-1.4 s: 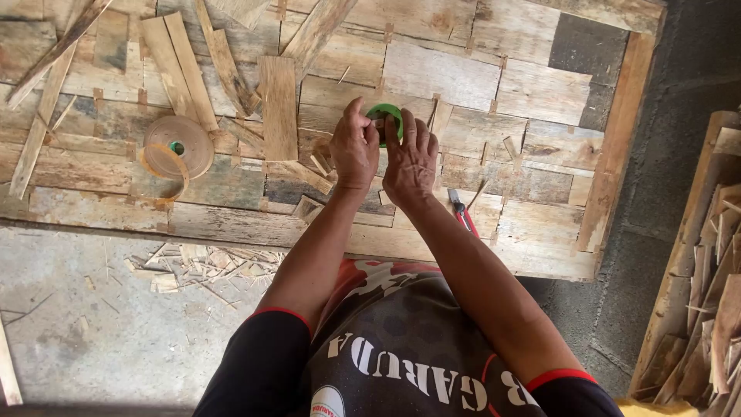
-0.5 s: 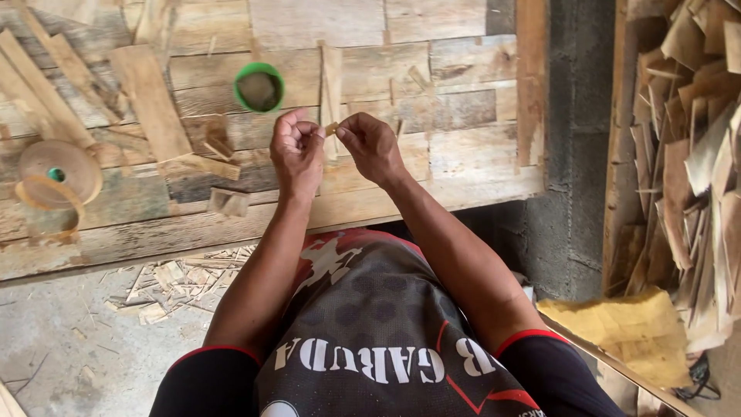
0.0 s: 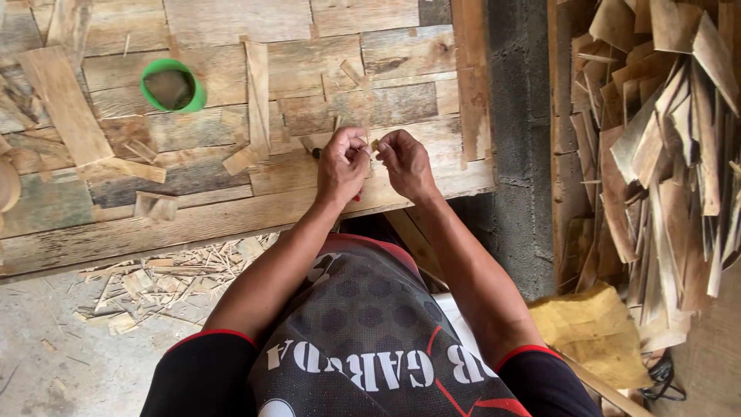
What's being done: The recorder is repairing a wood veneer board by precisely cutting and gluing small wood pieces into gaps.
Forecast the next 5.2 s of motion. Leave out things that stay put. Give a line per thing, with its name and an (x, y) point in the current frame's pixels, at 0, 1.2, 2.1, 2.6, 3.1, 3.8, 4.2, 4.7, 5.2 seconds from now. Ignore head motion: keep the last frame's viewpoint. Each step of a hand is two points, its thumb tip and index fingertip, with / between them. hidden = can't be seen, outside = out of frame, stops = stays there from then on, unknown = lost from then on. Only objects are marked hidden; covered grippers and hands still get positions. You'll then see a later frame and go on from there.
small piece of brown tape: (373, 147) (453, 119) (449, 118) (448, 118) (444, 122) (442, 121) (441, 119) (446, 123) hidden
left hand: (369, 149)/(365, 133) (438, 157)/(446, 147) (436, 162)/(443, 140) (432, 159)/(441, 141) (427, 167)/(437, 145) (432, 168)/(439, 149) (428, 163)/(441, 141) (442, 172)/(445, 138) (429, 155)/(420, 117)
right hand: (379, 144)/(381, 147) (463, 111)/(458, 114) (459, 110)/(455, 115) (455, 114)/(455, 114) (445, 119)/(458, 109) (440, 116)/(463, 113) (437, 116)/(460, 113) (449, 125)/(459, 109) (437, 117)/(467, 107)

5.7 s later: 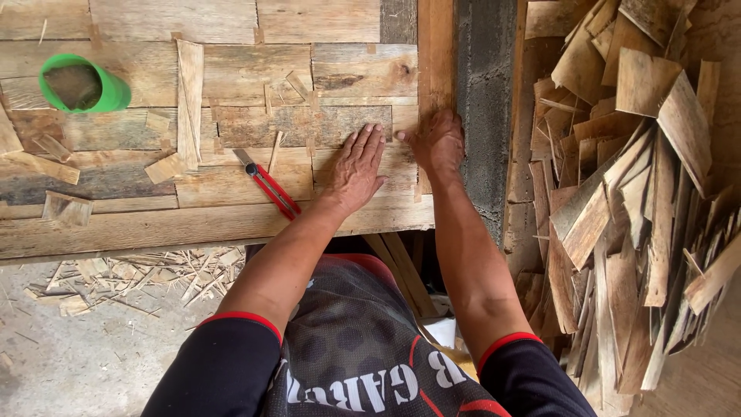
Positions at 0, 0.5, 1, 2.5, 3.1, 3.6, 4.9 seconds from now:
red utility knife: (270, 189) (270, 189) (270, 189) (270, 189) (270, 189) (270, 189) (250, 179)
left hand: (387, 179)/(382, 136) (396, 175)/(388, 131) (397, 176)/(389, 133) (395, 177)/(388, 133) (398, 175)/(391, 131) (398, 173)/(391, 126) (76, 177)/(81, 176)
right hand: (396, 136)/(437, 121) (396, 124)/(430, 131) (412, 104)/(451, 122) (411, 141)/(434, 134) (419, 142)/(438, 131) (457, 164)/(464, 160) (269, 184)/(278, 160)

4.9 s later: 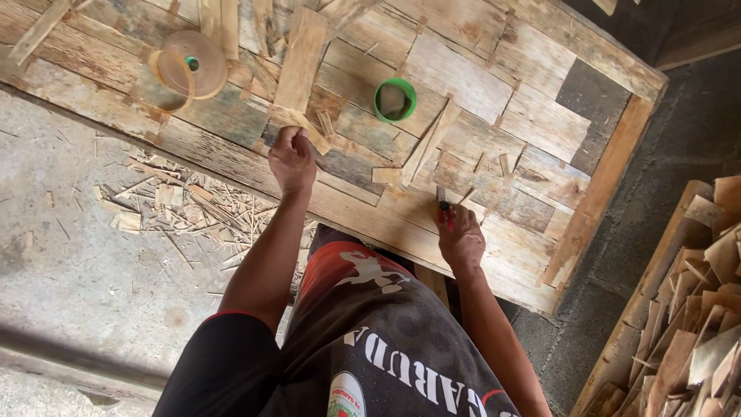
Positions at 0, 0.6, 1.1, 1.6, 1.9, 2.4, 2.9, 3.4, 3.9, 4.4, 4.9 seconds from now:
red utility knife: (446, 212) (446, 214) (448, 214) (450, 217) (451, 216) (452, 215) (453, 214) (456, 214) (450, 189) (423, 177) (416, 168)
roll of brown paper tape: (192, 64) (192, 64) (192, 64) (203, 69) (246, 60) (318, 60) (320, 67) stops
left hand: (301, 129)/(304, 130) (282, 90)/(266, 78) (213, 110)/(190, 67) (224, 111)/(211, 44) (263, 105)/(263, 41) (328, 105)/(342, 45) (289, 101)/(290, 98) (296, 101)/(299, 94) (326, 166)/(328, 155) (370, 193)/(375, 192) (364, 169)/(362, 171)
right hand: (440, 220)/(455, 207) (441, 218)/(454, 210) (444, 216)/(458, 214) (446, 223)/(461, 214) (446, 226)/(462, 213) (448, 228)/(462, 208) (449, 221)/(464, 216) (451, 226)/(466, 216) (451, 199)/(448, 195) (407, 184)/(409, 180) (394, 181)/(403, 164)

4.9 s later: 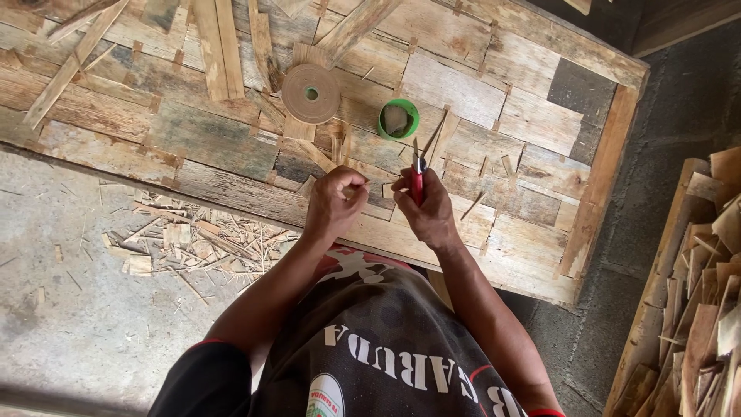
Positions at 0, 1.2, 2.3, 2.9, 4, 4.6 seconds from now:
red utility knife: (417, 180) (413, 171) (394, 188) (413, 185) (406, 158) (409, 163)
left hand: (365, 186)/(363, 188) (365, 186)/(370, 172) (377, 180)/(389, 169) (381, 179)/(381, 172) (368, 172)/(373, 172) (362, 173)/(369, 166)
right hand: (396, 194)/(402, 176) (415, 180)/(410, 175) (410, 194)/(402, 178) (418, 194)/(420, 189) (390, 169)/(401, 165) (404, 175)/(407, 166)

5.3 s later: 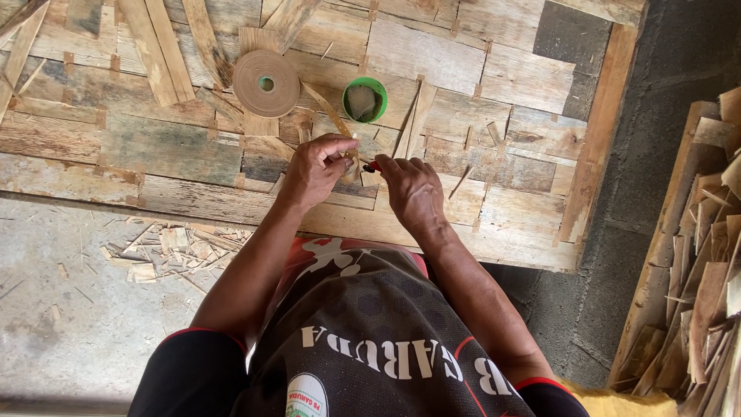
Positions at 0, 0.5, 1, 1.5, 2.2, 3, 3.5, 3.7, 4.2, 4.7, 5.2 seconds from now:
red utility knife: (373, 167) (363, 168) (361, 169) (383, 159) (387, 159) (380, 156) (393, 150) (396, 151) (392, 155) (363, 168) (359, 174)
left hand: (352, 161)/(358, 143) (350, 160)/(359, 148) (346, 160)/(353, 146) (343, 161)/(334, 124) (332, 163)/(335, 166) (340, 182)/(340, 184) (342, 180)/(338, 195) (342, 190)/(340, 189) (333, 171)/(331, 166) (327, 158)/(328, 150) (332, 175)/(337, 154)
right hand: (384, 170)/(380, 159) (382, 176)/(373, 155) (381, 176)/(369, 157) (371, 166)/(375, 163) (369, 160)/(371, 156) (363, 146)/(366, 148) (375, 148)/(380, 144) (381, 151)/(381, 147) (373, 158)/(375, 151) (365, 170)/(360, 158) (363, 173)/(358, 161)

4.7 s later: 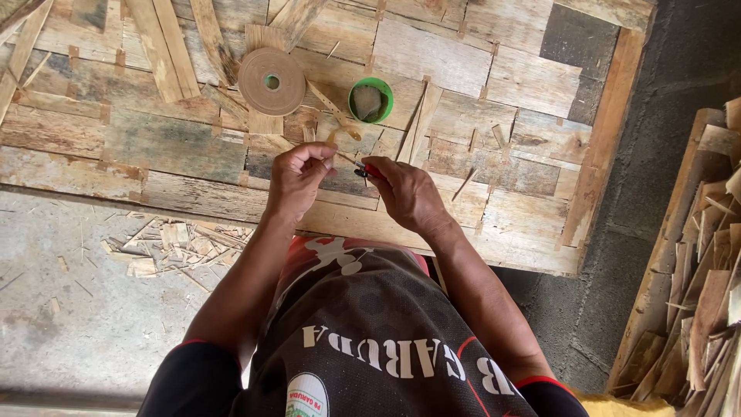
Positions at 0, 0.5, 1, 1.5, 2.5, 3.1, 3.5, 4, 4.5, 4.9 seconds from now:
red utility knife: (367, 171) (362, 177) (359, 177) (359, 181) (364, 158) (373, 153) (375, 147) (375, 149) (371, 141) (382, 172)
left hand: (331, 160)/(332, 152) (335, 178)/(341, 157) (335, 178)/(344, 159) (338, 180)/(346, 160) (343, 164)/(343, 157) (331, 166)/(330, 153) (344, 182)/(343, 173) (343, 176)/(342, 169) (358, 184)/(361, 178) (345, 175)/(349, 159)
right hand: (369, 174)/(364, 161) (367, 176)/(362, 165) (376, 178)/(361, 163) (375, 182)/(364, 163) (348, 170)/(350, 158) (370, 163)/(371, 156) (363, 159)/(364, 152) (364, 158)/(373, 156) (358, 159)/(363, 151) (381, 176)/(379, 168)

